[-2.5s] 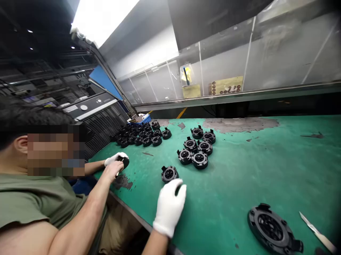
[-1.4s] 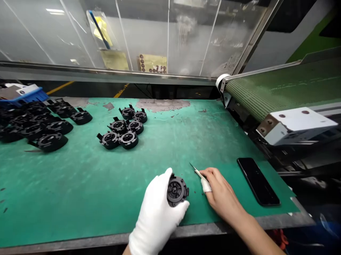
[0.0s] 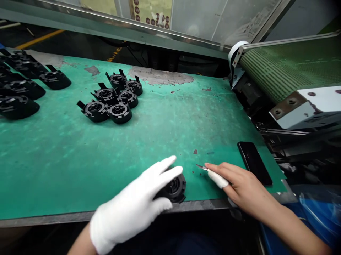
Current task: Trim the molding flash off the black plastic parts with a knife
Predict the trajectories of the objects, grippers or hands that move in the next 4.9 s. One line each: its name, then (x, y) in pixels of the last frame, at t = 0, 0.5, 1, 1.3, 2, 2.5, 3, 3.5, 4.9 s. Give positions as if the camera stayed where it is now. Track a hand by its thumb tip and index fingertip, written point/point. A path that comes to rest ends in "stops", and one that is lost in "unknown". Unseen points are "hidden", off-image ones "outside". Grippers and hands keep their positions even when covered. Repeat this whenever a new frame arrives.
black round plastic part: (174, 186) (162, 176) (162, 177) (156, 179) (160, 179) (164, 183) stops
white-handled trimming knife: (210, 171) (191, 179) (207, 148) (198, 164) (213, 146) (190, 182) (187, 186) (187, 185) (184, 184)
left hand: (167, 199)/(178, 169) (172, 185)/(159, 154) (168, 183)/(160, 152) (143, 181)/(147, 152) (168, 189)/(156, 155) (177, 200)/(159, 159) (179, 193)/(163, 162) (180, 192)/(164, 162) (181, 198)/(167, 162)
right hand: (224, 176)/(206, 166) (203, 183)/(188, 173) (216, 155)/(205, 146) (207, 170)/(193, 161) (219, 153)/(208, 145) (204, 188)/(188, 177) (203, 195)/(185, 179) (204, 196)/(187, 180) (195, 190)/(181, 182)

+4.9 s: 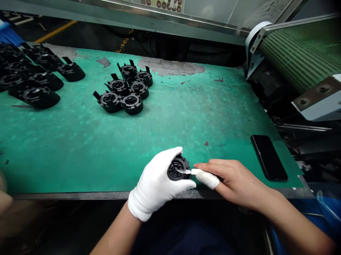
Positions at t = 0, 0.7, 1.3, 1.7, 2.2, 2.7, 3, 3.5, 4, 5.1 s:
white-handled trimming knife: (196, 171) (193, 170) (194, 171) (194, 165) (195, 165) (194, 172) (193, 172) (195, 168) (197, 171) (197, 164)
left hand: (193, 184)/(179, 151) (191, 185)/(178, 143) (193, 188)/(176, 144) (193, 188)/(176, 143) (193, 190)/(176, 144) (195, 188)/(178, 145) (196, 189)/(181, 145) (197, 191)/(182, 146) (198, 194)/(182, 146) (194, 177)/(170, 152)
right hand: (207, 177)/(193, 170) (203, 174)/(190, 169) (209, 175)/(192, 167) (209, 171)/(194, 161) (207, 172)/(194, 167) (201, 178)/(195, 179) (205, 179)/(193, 178) (210, 174)/(195, 171) (213, 173)/(199, 174) (212, 167)/(198, 169)

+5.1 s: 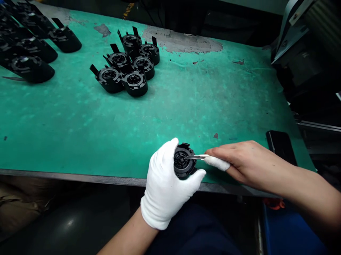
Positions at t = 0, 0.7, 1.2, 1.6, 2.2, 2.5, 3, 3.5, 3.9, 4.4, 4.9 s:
black round plastic part: (183, 160) (184, 161) (186, 163) (183, 162) (190, 156) (190, 155) (190, 157) (190, 155) (190, 155) (191, 157) (192, 160)
white-handled trimming knife: (204, 157) (202, 166) (207, 167) (203, 147) (209, 157) (210, 162) (203, 158) (215, 153) (212, 156) (210, 167) (218, 160)
left hand: (199, 170)/(176, 141) (201, 170)/(178, 142) (203, 177)/(177, 143) (190, 185)/(170, 157) (205, 171)/(180, 135) (206, 168)/(182, 135) (199, 167)/(180, 138) (194, 177)/(173, 144) (202, 175)/(192, 137) (207, 172)/(190, 143) (205, 172)/(186, 145)
right hand: (220, 161)/(205, 161) (221, 176)/(203, 171) (217, 176)/(202, 170) (199, 156)/(195, 158) (226, 165)/(208, 153) (229, 173)/(206, 159) (210, 168)/(197, 156) (227, 163)/(210, 149) (231, 170)/(212, 153) (225, 181)/(208, 164) (229, 170)/(212, 158)

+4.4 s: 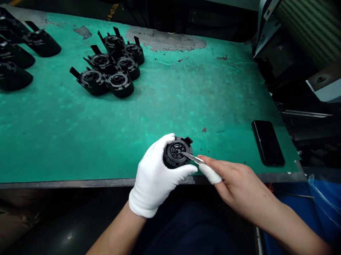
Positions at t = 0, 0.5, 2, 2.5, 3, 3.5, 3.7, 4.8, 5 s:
white-handled trimming knife: (199, 161) (204, 153) (198, 148) (206, 164) (204, 160) (203, 159) (201, 156) (199, 151) (200, 149)
left hand: (195, 165)/(177, 139) (193, 165)/(172, 141) (192, 163)/(174, 144) (196, 165)/(176, 147) (194, 163)/(176, 147) (183, 168)/(178, 137) (179, 166)/(180, 133) stops
right hand: (212, 172)/(196, 159) (214, 162)/(199, 152) (209, 154)/(197, 144) (220, 170)/(205, 161) (217, 168)/(205, 156) (212, 162)/(201, 155) (210, 159)/(198, 153) (209, 154)/(198, 148) (211, 152)/(199, 146)

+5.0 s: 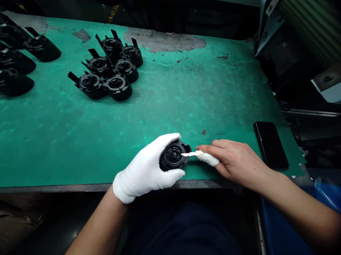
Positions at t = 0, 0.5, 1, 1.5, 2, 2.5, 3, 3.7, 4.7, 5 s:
black round plastic part: (174, 155) (176, 160) (175, 161) (176, 161) (177, 161) (176, 162) (176, 162) (175, 161) (157, 159) (156, 158)
white-handled trimming knife: (199, 153) (199, 172) (203, 174) (199, 174) (197, 173) (195, 168) (195, 169) (212, 162) (182, 160) (181, 151)
left hand: (179, 170)/(179, 136) (192, 176)/(172, 142) (193, 176)/(171, 142) (193, 175)/(172, 143) (191, 174)/(171, 143) (193, 175)/(174, 145) (193, 175)/(173, 143) (179, 179)/(161, 138) (168, 167)/(150, 137) (168, 167)/(149, 137)
right hand: (210, 156)/(198, 149) (210, 180)/(197, 176) (219, 185)/(200, 175) (215, 187)/(195, 173) (216, 188)/(194, 171) (212, 179)/(191, 169) (215, 181)/(191, 170) (229, 174)/(208, 164) (196, 161)/(179, 156) (199, 154)/(180, 148)

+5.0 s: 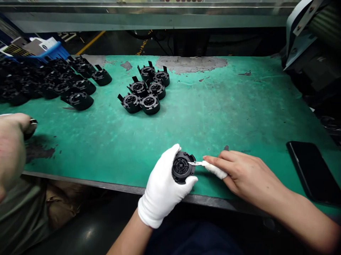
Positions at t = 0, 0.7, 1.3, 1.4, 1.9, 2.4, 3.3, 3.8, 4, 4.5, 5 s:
black round plastic part: (182, 167) (185, 166) (187, 168) (188, 166) (186, 167) (186, 166) (189, 165) (189, 165) (189, 165) (189, 166) (192, 167)
white-handled trimming knife: (205, 164) (204, 162) (203, 164) (205, 165) (204, 163) (206, 165) (213, 175) (212, 171) (211, 173) (210, 174) (209, 171)
left hand: (192, 177)/(177, 147) (194, 171)/(178, 148) (196, 171)/(178, 149) (197, 171)/(179, 149) (197, 171)/(178, 149) (197, 170)/(179, 149) (197, 175)/(187, 146) (196, 174)/(188, 146) (196, 174)/(189, 146) (196, 174)/(191, 145) (196, 178)/(197, 146)
right hand: (224, 168)/(204, 160) (219, 169)/(204, 158) (213, 172)/(202, 159) (214, 173)/(203, 160) (216, 171)/(204, 160) (212, 170)/(206, 176) (225, 182)/(217, 187) (225, 181)/(209, 175) (228, 184)/(209, 177) (222, 181)/(209, 180) (217, 176)/(210, 178)

